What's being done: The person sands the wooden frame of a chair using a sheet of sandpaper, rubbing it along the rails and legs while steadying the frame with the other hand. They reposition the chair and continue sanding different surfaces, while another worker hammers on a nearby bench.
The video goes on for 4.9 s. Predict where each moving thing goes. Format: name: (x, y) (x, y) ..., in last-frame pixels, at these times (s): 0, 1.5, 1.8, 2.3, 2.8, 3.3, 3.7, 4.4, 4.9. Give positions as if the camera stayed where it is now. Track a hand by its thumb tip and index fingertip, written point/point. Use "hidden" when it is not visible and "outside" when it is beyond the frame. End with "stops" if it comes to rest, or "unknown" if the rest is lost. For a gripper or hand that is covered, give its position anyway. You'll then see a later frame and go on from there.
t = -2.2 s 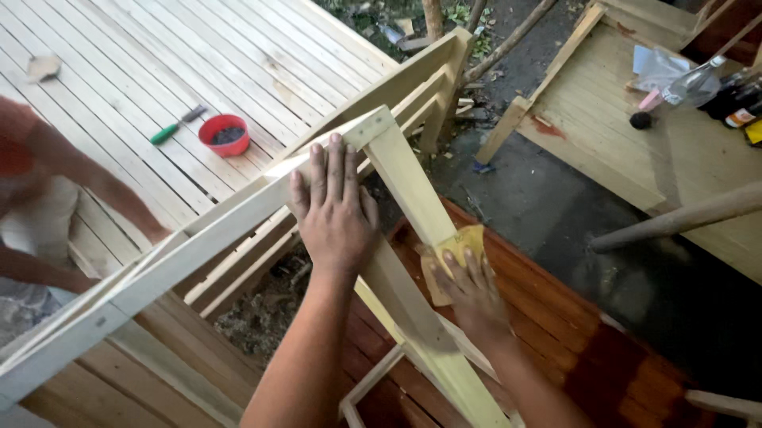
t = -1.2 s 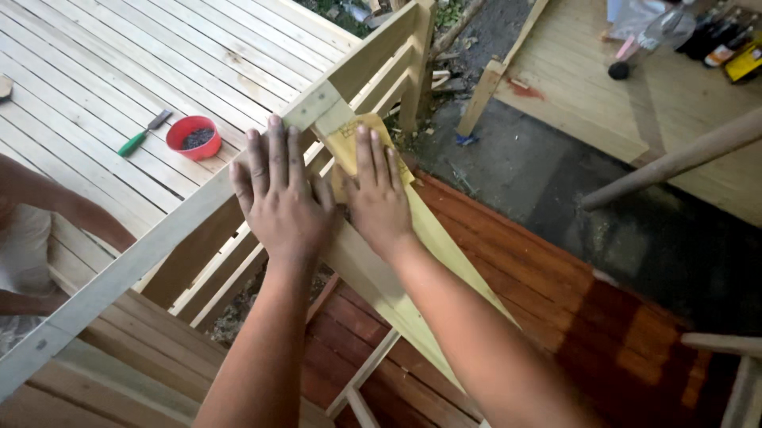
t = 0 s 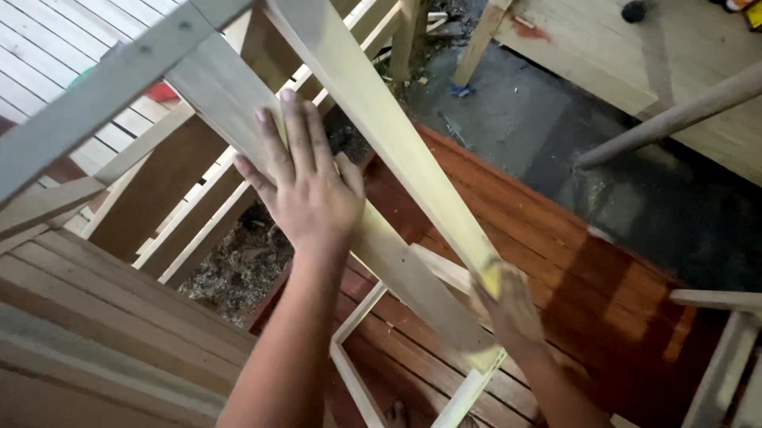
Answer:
yellow sandpaper sheet: (491, 279) (520, 307) (500, 346) (489, 330) (453, 285) (357, 165) (309, 106) (364, 181) (339, 125)
left hand: (335, 158)/(300, 106) (383, 213)/(356, 174) (389, 219)/(363, 182) (333, 201)/(329, 147) (265, 132)/(246, 72) (203, 140)/(213, 81) (136, 123)/(166, 73) (141, 122)/(168, 62) (139, 125)/(177, 57)
right hand: (481, 299)/(469, 270) (513, 329)/(507, 301) (476, 341)/(487, 323) (473, 321)/(466, 308) (429, 285)/(428, 265) (316, 175)/(327, 138) (259, 117)/(258, 63) (318, 190)/(320, 135) (300, 132)/(294, 75)

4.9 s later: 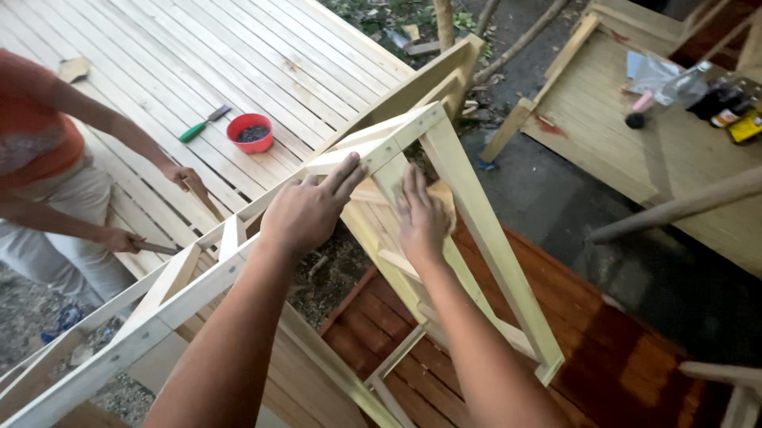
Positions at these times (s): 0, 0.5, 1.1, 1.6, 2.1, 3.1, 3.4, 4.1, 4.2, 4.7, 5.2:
yellow sandpaper sheet: (436, 207) (435, 199) (483, 275) (537, 365) (523, 348) (515, 350) (530, 373) (536, 388) (521, 361) (510, 348) (503, 329)
left hand: (330, 201)/(361, 164) (338, 199)/(366, 162) (348, 202)/(368, 163) (349, 193)/(354, 154) (356, 191)/(355, 150) (355, 196)/(359, 153) (358, 191)/(356, 151) (461, 305)/(471, 259) (457, 313)/(469, 265) (441, 302)/(462, 264) (440, 305)/(472, 271)
right hand: (405, 208)/(412, 173) (424, 189)/(434, 171) (463, 259)/(462, 249) (518, 340)/(513, 321) (496, 352)/(508, 334) (497, 353)/(508, 343) (517, 368)/(531, 362) (520, 375)/(544, 376) (493, 360)/(513, 351) (484, 355)/(513, 353) (478, 343)/(502, 334)

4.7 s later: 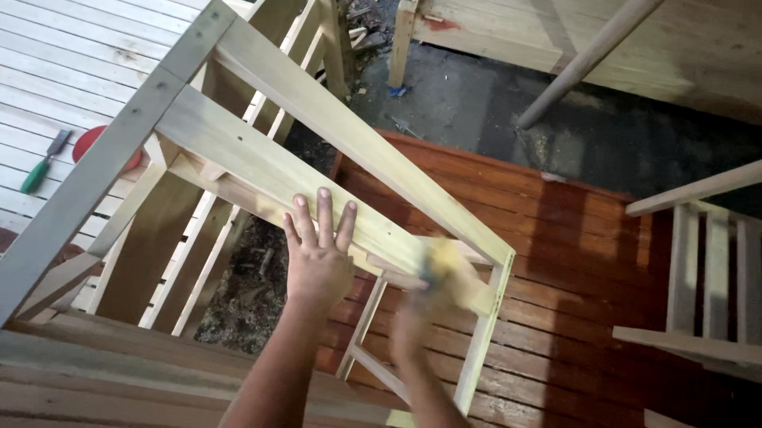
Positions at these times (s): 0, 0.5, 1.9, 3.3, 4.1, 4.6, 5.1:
yellow sandpaper sheet: (443, 266) (425, 252) (368, 198) (312, 164) (300, 175) (292, 172) (285, 160)
left hand: (347, 252)/(350, 202) (344, 256)/(360, 206) (153, 206)/(133, 147) (126, 214)/(111, 153) (139, 223)/(119, 170) (143, 223)/(124, 169) (147, 210)/(128, 164)
right hand: (419, 285)/(448, 270) (406, 276)/(426, 257) (343, 214)/(313, 199) (262, 188)/(238, 162) (280, 176)/(279, 162) (263, 182)/(259, 158) (258, 166)/(251, 150)

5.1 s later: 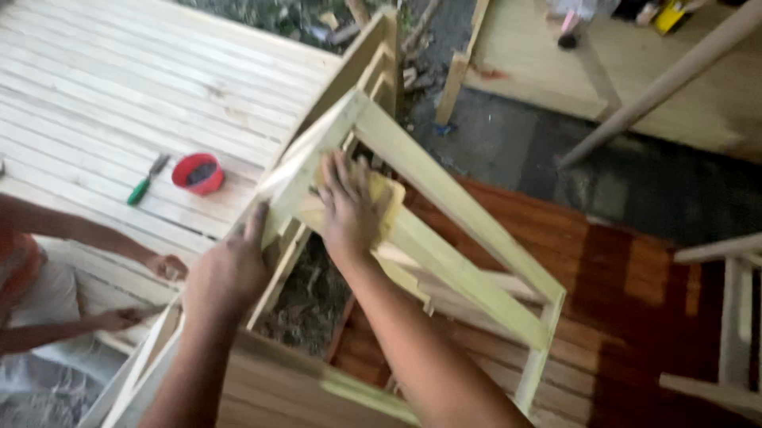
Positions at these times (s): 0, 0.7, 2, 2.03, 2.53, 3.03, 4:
yellow sandpaper sheet: (371, 200) (412, 234) (526, 322) (537, 336) (526, 337) (420, 293) (397, 248)
left hand: (274, 240)/(261, 201) (283, 227)/(264, 181) (374, 251)/(391, 227) (373, 252)/(390, 227) (378, 255)/(386, 221) (406, 304)/(391, 270) (390, 241)/(379, 219)
right hand: (349, 204)/(344, 190) (396, 247)/(393, 228) (514, 323)/(517, 306) (521, 323)/(526, 308) (523, 339)/(529, 321) (434, 288)/(420, 302) (449, 332)/(470, 293)

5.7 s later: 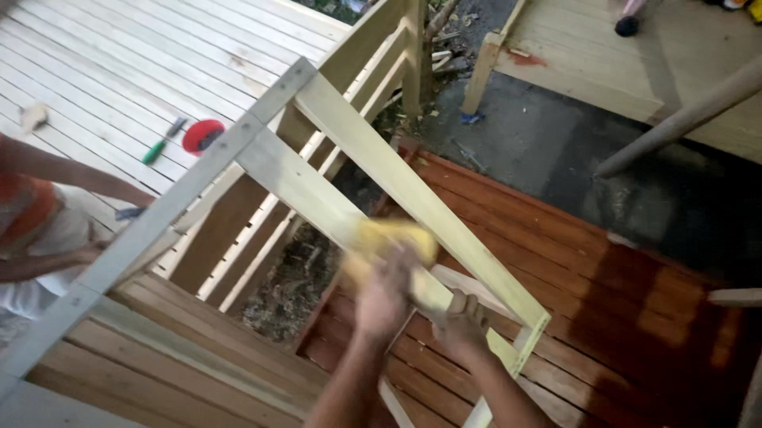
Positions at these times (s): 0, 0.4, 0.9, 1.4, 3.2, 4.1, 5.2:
yellow sandpaper sheet: (388, 250) (245, 152) (350, 224) (461, 322) (300, 329) (297, 339) (210, 290)
left hand: (393, 271)/(396, 240) (300, 185)/(299, 156) (358, 249)/(366, 223) (461, 348)/(471, 325) (315, 359)/(308, 350) (306, 351)/(293, 349) (228, 310)/(243, 304)
right hand: (434, 326)/(457, 291) (432, 330)/(453, 290) (458, 346)/(469, 305) (517, 314)/(491, 306) (348, 388)/(359, 364) (348, 395)/(361, 371) (358, 387)/(366, 361)

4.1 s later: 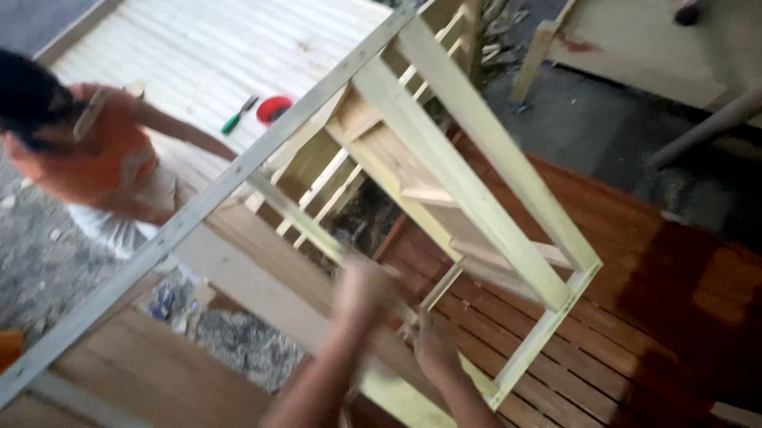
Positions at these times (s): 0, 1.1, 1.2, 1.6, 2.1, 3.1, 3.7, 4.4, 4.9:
yellow sandpaper sheet: (367, 271) (304, 216) (292, 174) (307, 209) (408, 292) (441, 318) (474, 360) (477, 368) (482, 375)
left hand: (374, 282)/(362, 280) (317, 233)/(327, 232) (298, 205)/(294, 204) (321, 227)/(326, 218) (410, 312)/(425, 310) (442, 330)/(440, 329) (484, 376)/(472, 365) (468, 382)/(475, 384) (485, 396)/(488, 387)
right hand: (407, 326)/(417, 311) (415, 323)/(422, 303) (417, 324)/(421, 304) (422, 328)/(428, 305) (440, 369)/(460, 333) (465, 388)/(473, 353) (486, 418)/(494, 385) outside/(493, 403) outside/(484, 400)

